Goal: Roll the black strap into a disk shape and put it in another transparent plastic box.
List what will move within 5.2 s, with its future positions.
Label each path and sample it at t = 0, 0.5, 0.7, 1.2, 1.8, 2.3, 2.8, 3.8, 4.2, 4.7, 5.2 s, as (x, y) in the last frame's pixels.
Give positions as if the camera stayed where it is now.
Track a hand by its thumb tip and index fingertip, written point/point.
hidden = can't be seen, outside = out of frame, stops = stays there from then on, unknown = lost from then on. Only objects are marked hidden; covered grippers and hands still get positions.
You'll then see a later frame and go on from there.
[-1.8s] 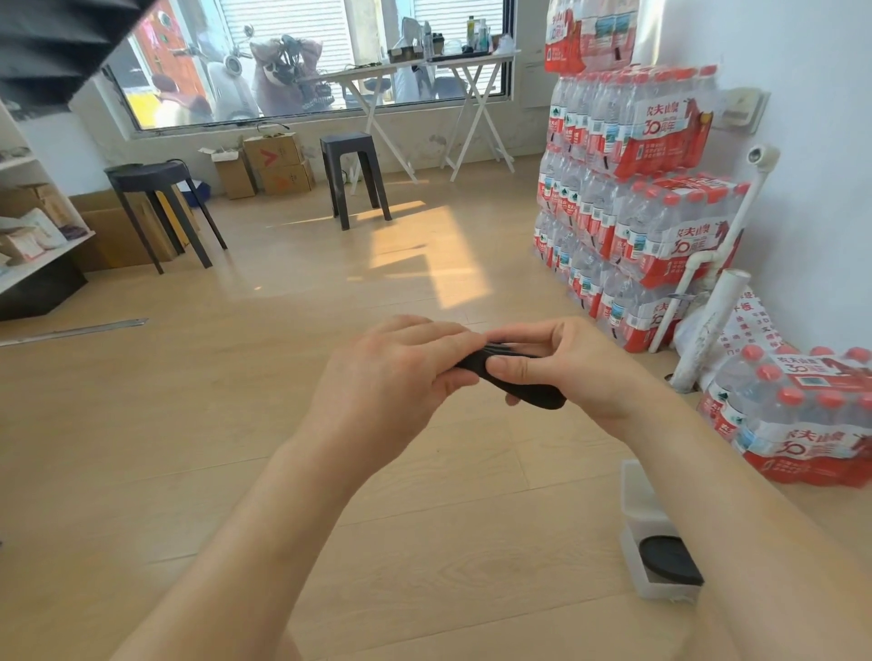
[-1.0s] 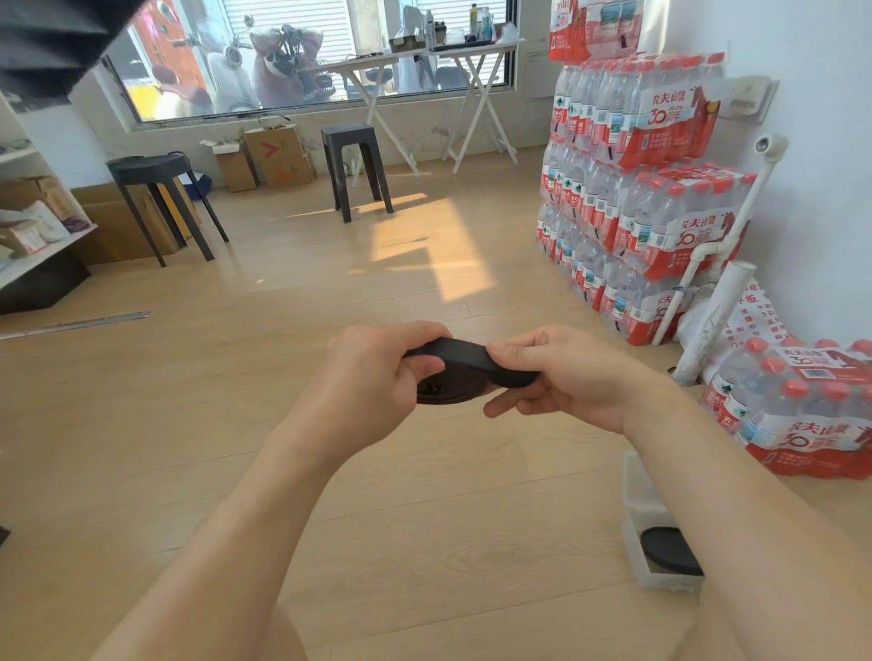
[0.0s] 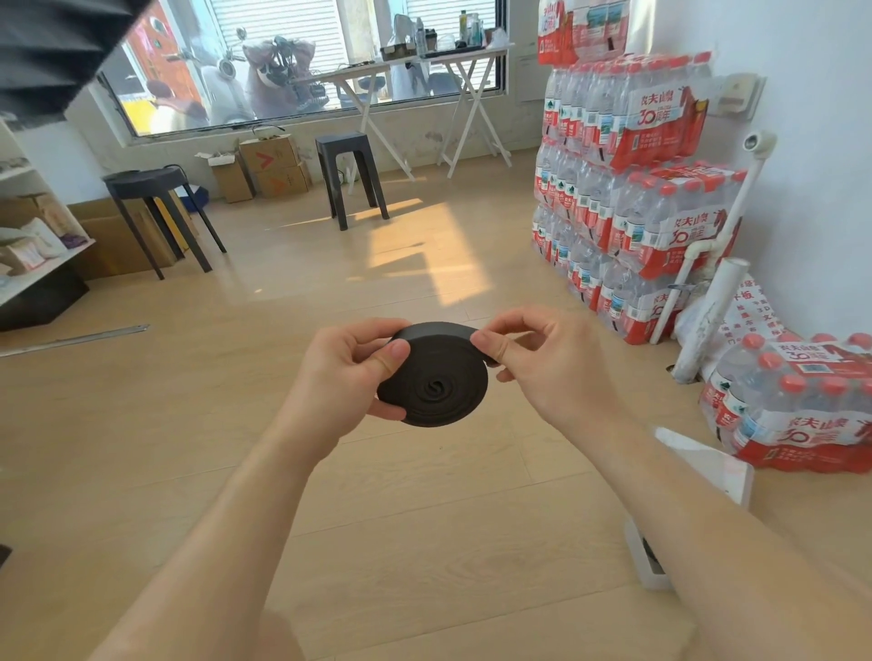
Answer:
black rolled strap: (435, 375) (435, 368) (467, 367) (734, 392) (738, 504) (691, 539) (695, 539) (695, 544) (698, 544) stops
left hand: (401, 345)/(412, 324) (394, 327)/(415, 325) (426, 326)/(450, 325) (680, 384)/(680, 337) (735, 519)/(717, 467) (700, 555)/(674, 522) (696, 542)/(678, 517) (704, 551)/(682, 536) (706, 550)/(685, 536) (714, 554)/(694, 533) (663, 491)/(666, 438)
right hand: (474, 333)/(481, 337) (461, 349)/(457, 298) (494, 341)/(492, 301) (775, 353)/(762, 311) (759, 487)/(758, 477) (712, 531)/(721, 530) (719, 534)/(725, 535) (742, 553)/(736, 551) (731, 537)/(732, 543) (704, 566)/(716, 524) (708, 561)/(719, 540)

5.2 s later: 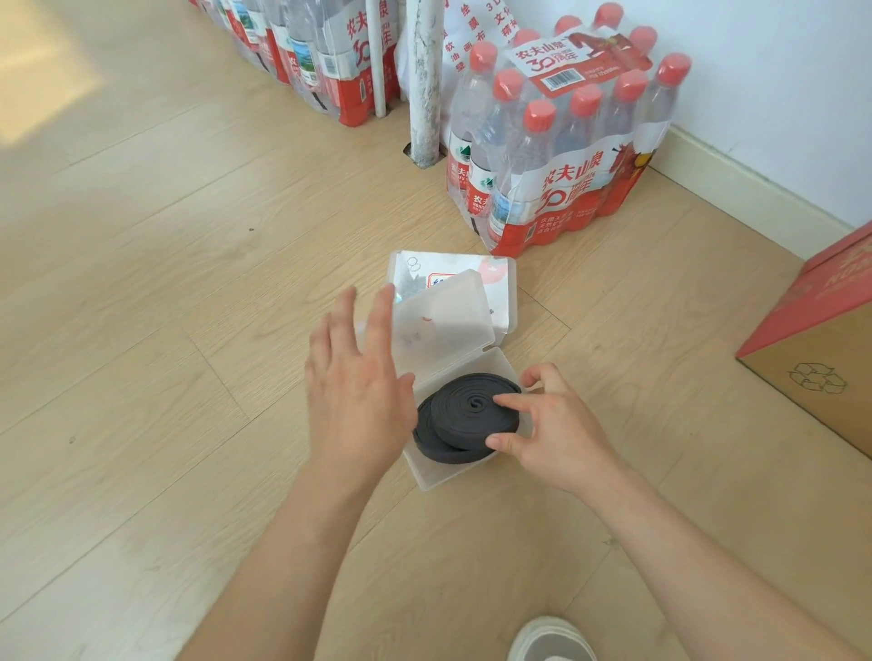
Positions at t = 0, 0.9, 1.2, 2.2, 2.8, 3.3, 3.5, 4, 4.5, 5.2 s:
translucent plastic box with hinged lid: (450, 382) (471, 405) (464, 410) (431, 508) (436, 512) (430, 514) (432, 515) (438, 495) (438, 506) (452, 531)
left hand: (405, 377)/(384, 291) (461, 465)/(442, 406) (459, 460)/(440, 413) (424, 592)/(415, 490) (425, 557)/(407, 496) (426, 558)/(409, 495) (425, 561)/(407, 502) (433, 562)/(405, 509) (424, 477)/(417, 440) (444, 493)/(431, 490)
right hand: (484, 434)/(494, 389) (493, 464)/(492, 389) (479, 457)/(488, 401) (427, 466)/(443, 455) (443, 471)/(414, 447) (432, 533)/(416, 442) (456, 563)/(423, 440) (458, 473)/(471, 460) (450, 466)/(456, 471) (457, 533)/(499, 454)

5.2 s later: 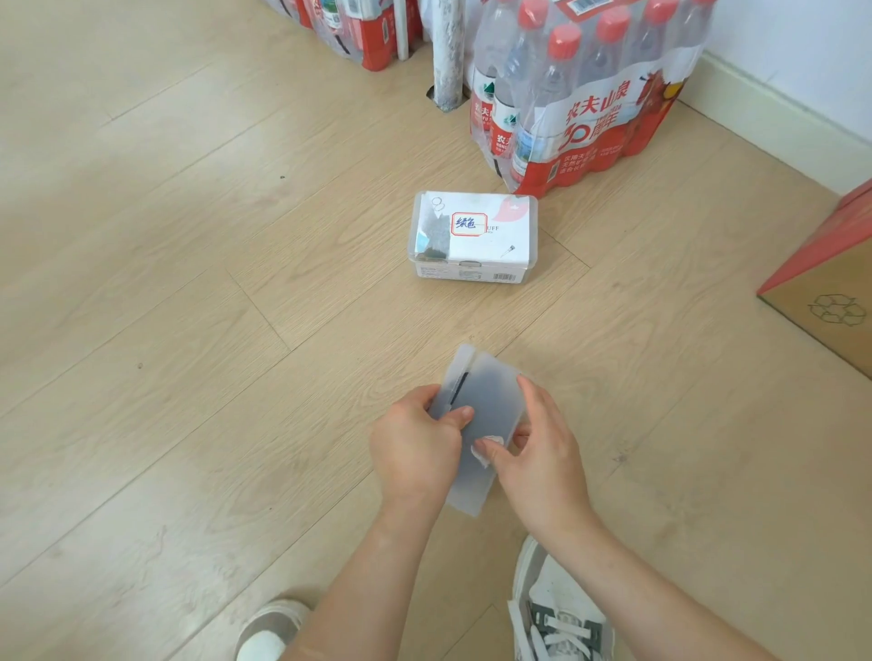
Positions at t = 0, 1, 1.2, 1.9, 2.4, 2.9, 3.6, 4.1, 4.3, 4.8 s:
translucent plastic box with hinged lid: (473, 427) (437, 429) (439, 426) (445, 430) (441, 428) (457, 423) (452, 420) (439, 420) (441, 413) (435, 411)
left hand: (466, 403)/(455, 401) (438, 428)/(400, 448) (445, 434)/(396, 432) (435, 463)/(423, 439) (409, 484)/(414, 452) (398, 463)/(394, 442) (416, 480)/(412, 439) (425, 483)/(417, 441) (420, 472)/(418, 421) (409, 413)/(426, 374)
right hand: (478, 438)/(516, 372) (426, 504)/(449, 402) (478, 513)/(461, 417) (470, 471)/(465, 436) (454, 460)/(458, 437) (508, 471)/(487, 406) (494, 472)/(482, 416) (455, 464)/(465, 430) (461, 476)/(476, 445) (417, 431)/(450, 360)

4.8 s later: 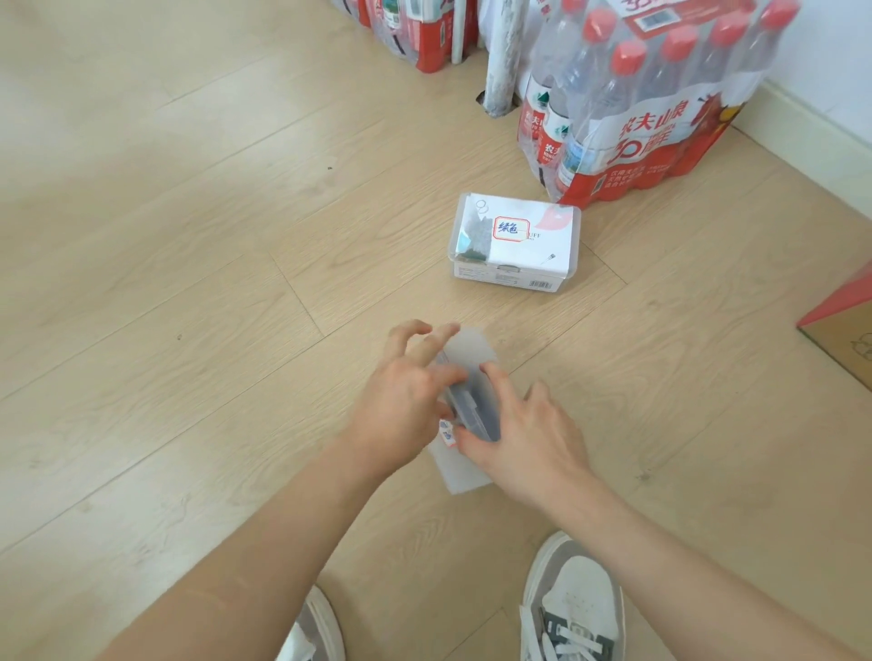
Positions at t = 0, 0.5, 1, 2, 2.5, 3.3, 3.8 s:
translucent plastic box with hinged lid: (466, 408) (474, 406) (464, 416) (456, 416) (454, 411) (502, 369) (655, 300)
left hand: (440, 407)/(461, 371) (443, 402)/(433, 396) (429, 412)/(442, 363) (471, 366)/(457, 379) (454, 449)/(427, 362) (444, 379)/(452, 354) (476, 280)/(506, 243)
right hand: (448, 425)/(485, 359) (468, 421)/(465, 355) (441, 435)/(476, 377) (481, 367)/(489, 377) (479, 368)/(462, 337) (509, 435)/(512, 375) (650, 328)/(657, 293)

